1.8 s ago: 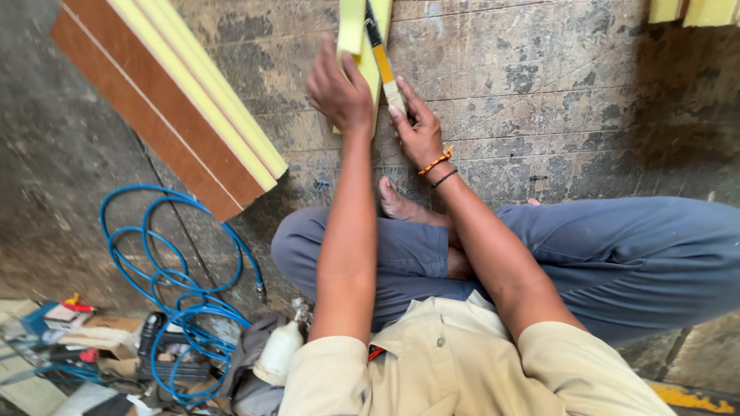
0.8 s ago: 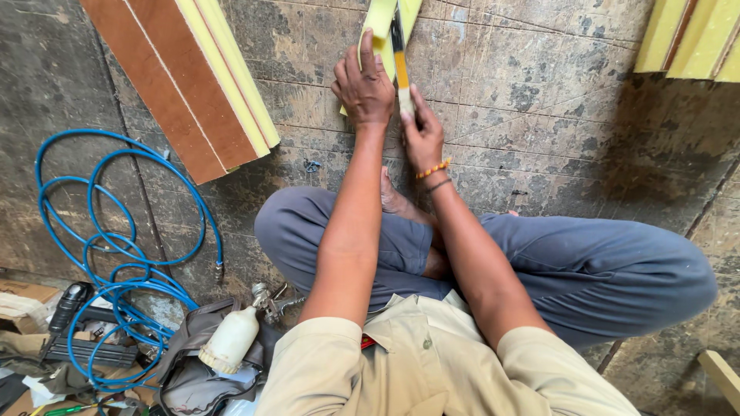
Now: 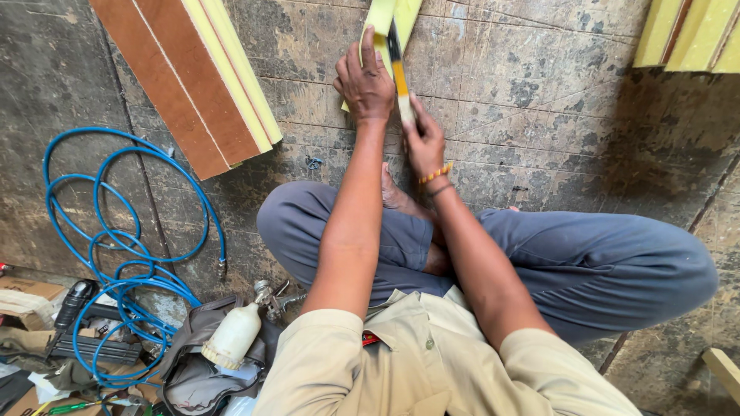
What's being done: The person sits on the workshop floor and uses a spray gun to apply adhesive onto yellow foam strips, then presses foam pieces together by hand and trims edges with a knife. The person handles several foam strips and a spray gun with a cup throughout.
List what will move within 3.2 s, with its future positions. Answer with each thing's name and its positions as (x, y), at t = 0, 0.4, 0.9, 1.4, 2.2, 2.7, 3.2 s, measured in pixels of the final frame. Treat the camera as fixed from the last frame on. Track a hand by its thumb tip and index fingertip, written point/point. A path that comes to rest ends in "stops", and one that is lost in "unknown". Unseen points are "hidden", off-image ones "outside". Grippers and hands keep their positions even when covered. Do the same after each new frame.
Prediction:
wide yellow foam strip: (397, 29) (397, 29) (397, 29) (397, 29) (412, 23) (451, 14) (396, 10)
thin yellow foam offcut: (378, 17) (379, 18) (384, 9) outside outside stops
long knife with yellow and white handle: (394, 50) (392, 56) (389, 70) (381, 88) (481, 54) (509, 70) (508, 32)
left hand: (376, 37)/outside (373, 43)/outside (368, 45)/outside outside (405, 27)/(392, 15) outside (370, 16)/outside
right hand: (395, 108)/(406, 71) (397, 115)/(406, 81) (398, 130)/(404, 97) (398, 152)/(403, 119) (450, 119)/(461, 102) (465, 124)/(476, 113) (475, 92)/(485, 78)

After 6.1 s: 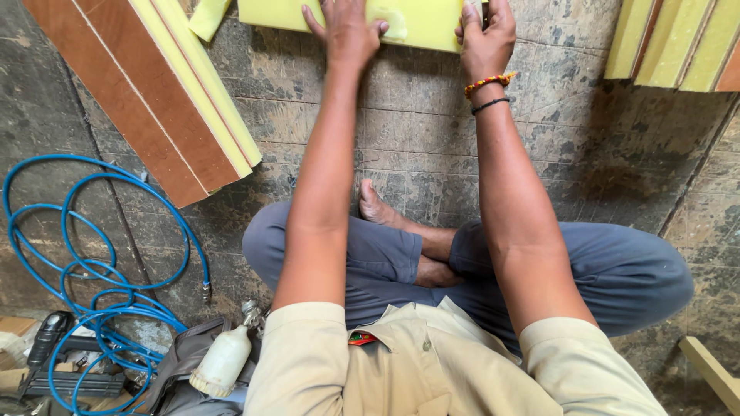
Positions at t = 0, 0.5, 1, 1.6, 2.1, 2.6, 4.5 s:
wide yellow foam strip: hidden hidden (371, 13) (371, 11) (387, 26) (384, 30) hidden
long knife with yellow and white handle: hidden hidden outside (478, 39) (438, 38) (432, 35) (389, 45)

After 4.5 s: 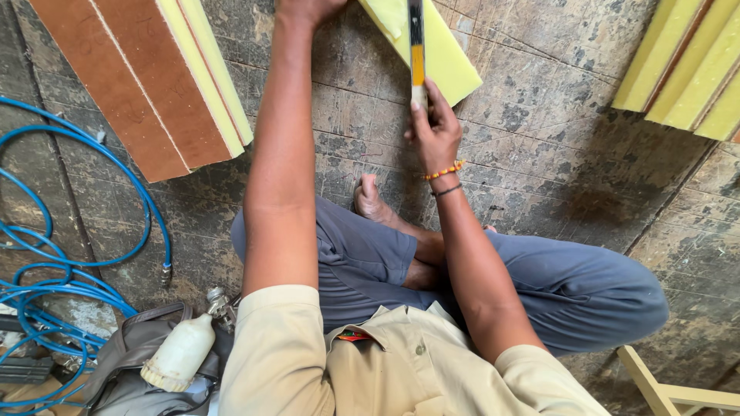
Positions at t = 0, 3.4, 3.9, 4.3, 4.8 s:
long knife with yellow and white handle: (416, 35) (409, 43) (408, 51) (406, 74) (404, 88)
right hand: (411, 95)/(428, 62) (410, 102)/(423, 73) (410, 120)/(423, 89) (407, 135)/(421, 103) (407, 157)/(418, 127)

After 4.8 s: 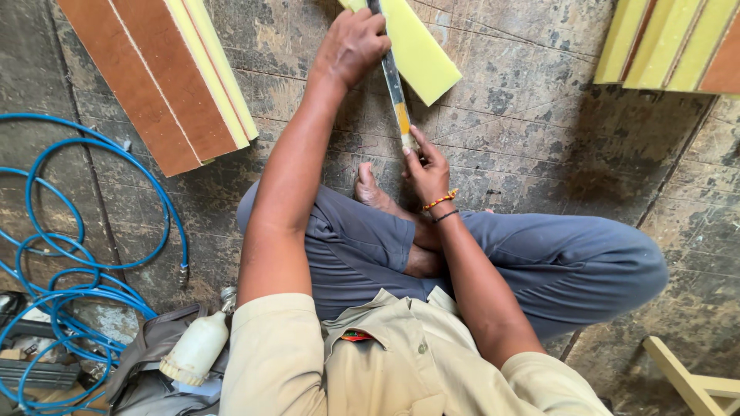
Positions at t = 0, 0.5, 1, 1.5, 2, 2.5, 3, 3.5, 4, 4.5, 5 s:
wide yellow foam strip: (401, 32) (401, 32) (378, 28) (415, 26) (435, 40) (458, 54) (489, 73) (509, 97) (510, 146) (486, 167) (423, 124)
long knife with yellow and white handle: (392, 79) (465, 46) (457, 19) (479, 52) (478, 55) (478, 55) (480, 57) stops
left hand: (380, 37)/(379, 44) (329, 62)/(321, 60) (402, 36)/(376, 39) (425, 8)/(387, 15) (454, 52)/outside (450, 69)/(405, 18) (453, 78)/(403, 50) (437, 89)/(410, 48) (410, 95)/(391, 63) (405, 106)/(381, 65) (407, 95)/(368, 64)
right hand: (400, 143)/(408, 114) (449, 122)/(456, 104) (430, 75)/(437, 68) (449, 102)/(456, 99) (450, 102)/(454, 100) (454, 101)/(457, 100) (454, 102)/(458, 101) (456, 104)/(459, 104) (465, 108)/(471, 101) (467, 112)/(479, 99) (467, 110)/(479, 99)

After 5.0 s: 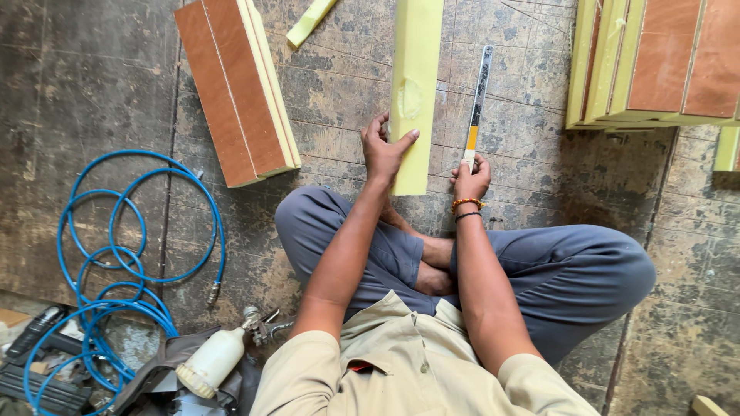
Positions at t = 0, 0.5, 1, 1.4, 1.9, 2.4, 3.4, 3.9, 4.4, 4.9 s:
wide yellow foam strip: (416, 81) (414, 72) (416, 83) (424, 94) (427, 91) (431, 99) (445, 151) (449, 120) (423, 107) (410, 69)
spray gun with white cup: (229, 344) (229, 344) (229, 344) (229, 344) (229, 344) (229, 344) (229, 344) (237, 346) (232, 344) (159, 298)
left hand: (417, 131)/(389, 111) (415, 129)/(382, 109) (423, 128)/(398, 115) (406, 116)/(393, 108) (388, 113)/(387, 114) (393, 133)/(394, 130) (306, 220)/(300, 208) (291, 320)/(287, 325) (286, 324)/(284, 325) (248, 315)/(241, 305)
right hand: (465, 144)/(475, 136) (456, 147)/(473, 138) (462, 145)/(481, 135) (429, 145)/(434, 124) (435, 137)/(447, 127) (437, 136)/(449, 132) (451, 141)/(466, 133) (430, 174)/(466, 136) (456, 143)/(443, 96) (462, 90)/(462, 47)

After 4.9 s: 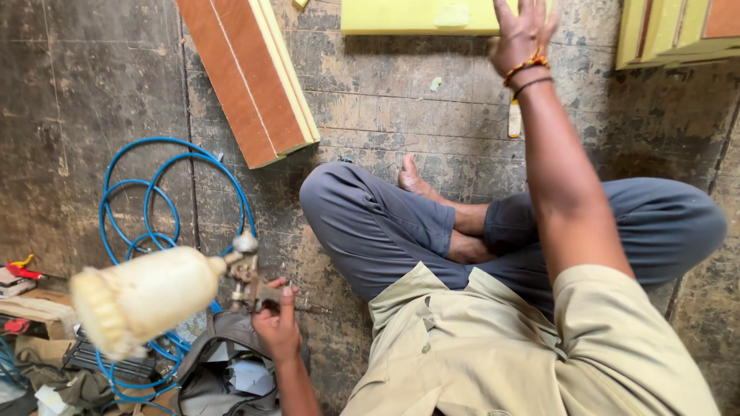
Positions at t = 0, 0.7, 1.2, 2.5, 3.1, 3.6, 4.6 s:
wide yellow foam strip: (434, 15) (440, 6) (440, 6) (437, 60) (441, 50) (431, 50) (431, 50)
spray gun with white cup: (202, 283) (552, 65) (569, 61) (514, 37) (548, 30) (646, 53) (525, 133)
left hand: (287, 293)/(279, 284) (506, 161)/(497, 137) (470, 154)/(472, 126) (431, 92)/(422, 44) (436, 94)/(419, 29) (310, 234)/(308, 232) (269, 264)/(244, 253)
right hand: (495, 34)/outside (489, 147)/(495, 116) (526, 139)/(519, 121) (493, 102)/(492, 109) (522, 98)/(520, 107) (629, 124)/(584, 101) (514, 115)/(507, 111)

